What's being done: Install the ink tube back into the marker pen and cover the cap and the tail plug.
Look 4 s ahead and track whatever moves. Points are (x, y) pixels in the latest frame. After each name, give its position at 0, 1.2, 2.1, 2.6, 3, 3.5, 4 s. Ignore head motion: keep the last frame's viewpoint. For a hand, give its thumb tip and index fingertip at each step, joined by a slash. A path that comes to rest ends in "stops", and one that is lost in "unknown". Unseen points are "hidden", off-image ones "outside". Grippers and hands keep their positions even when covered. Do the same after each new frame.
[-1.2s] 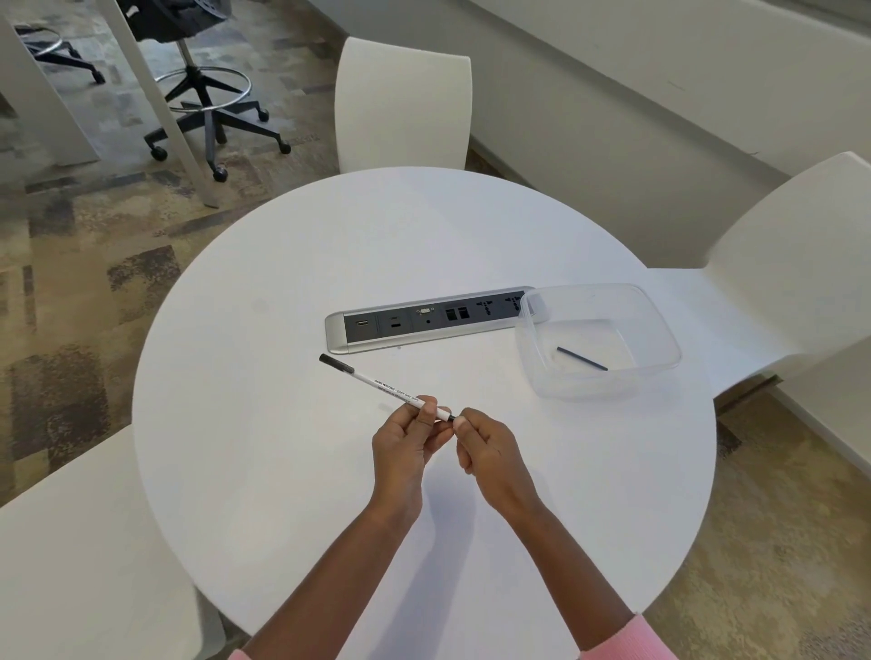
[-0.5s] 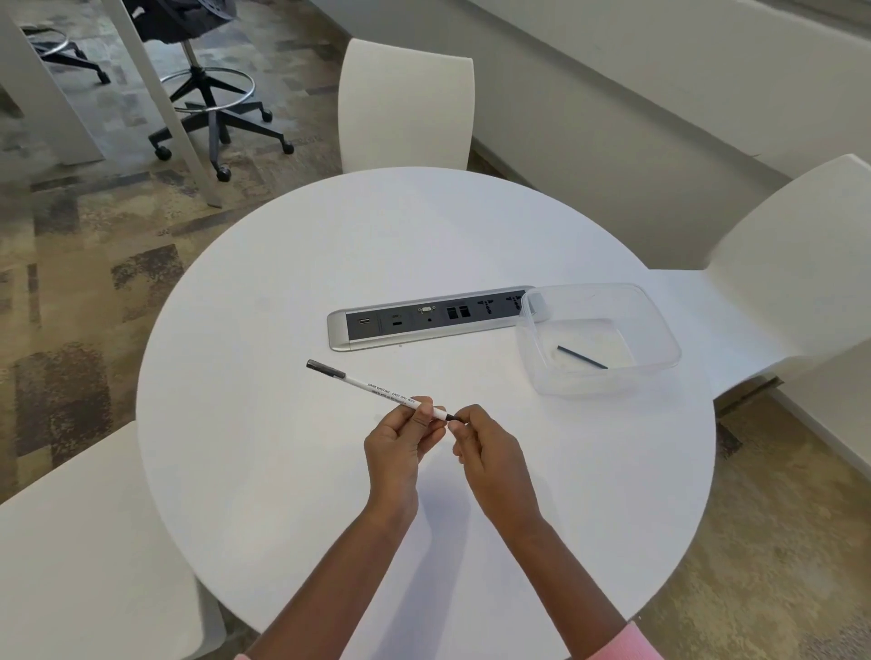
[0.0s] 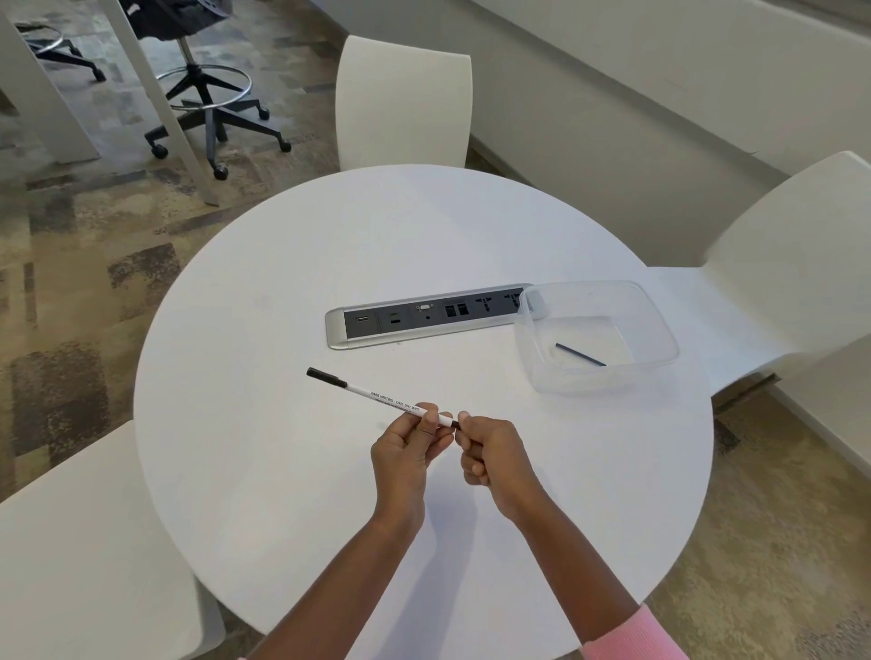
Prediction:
white marker pen with black cap and tail plug: (382, 399) (369, 369) (382, 354) (374, 352) (375, 348) (374, 352) (379, 341)
left hand: (433, 412)/(444, 411) (431, 362)/(436, 365) (447, 360)/(450, 355) (441, 359)/(444, 354) (439, 358)/(442, 353) (436, 358)/(438, 356) (439, 354)/(446, 351)
right hand: (460, 416)/(469, 445) (467, 369)/(454, 374) (477, 343)/(474, 396) (475, 369)/(460, 369) (471, 360)/(463, 391) (467, 358)/(458, 396) (466, 357)/(473, 391)

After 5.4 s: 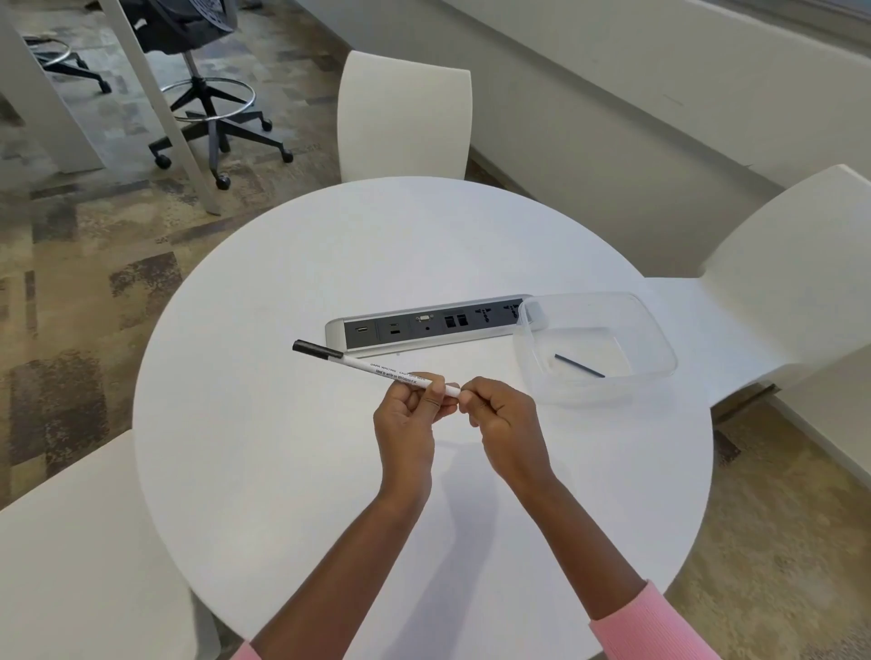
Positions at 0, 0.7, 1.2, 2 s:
white marker pen with black cap and tail plug: (378, 369) (383, 378) (436, 402) (445, 410)
left hand: (439, 378)/(445, 380) (432, 385)/(440, 388) (444, 439)/(459, 434) (408, 432)/(395, 401)
right hand: (465, 391)/(460, 415) (498, 356)/(477, 401) (436, 412)/(434, 409) (441, 413)/(450, 403)

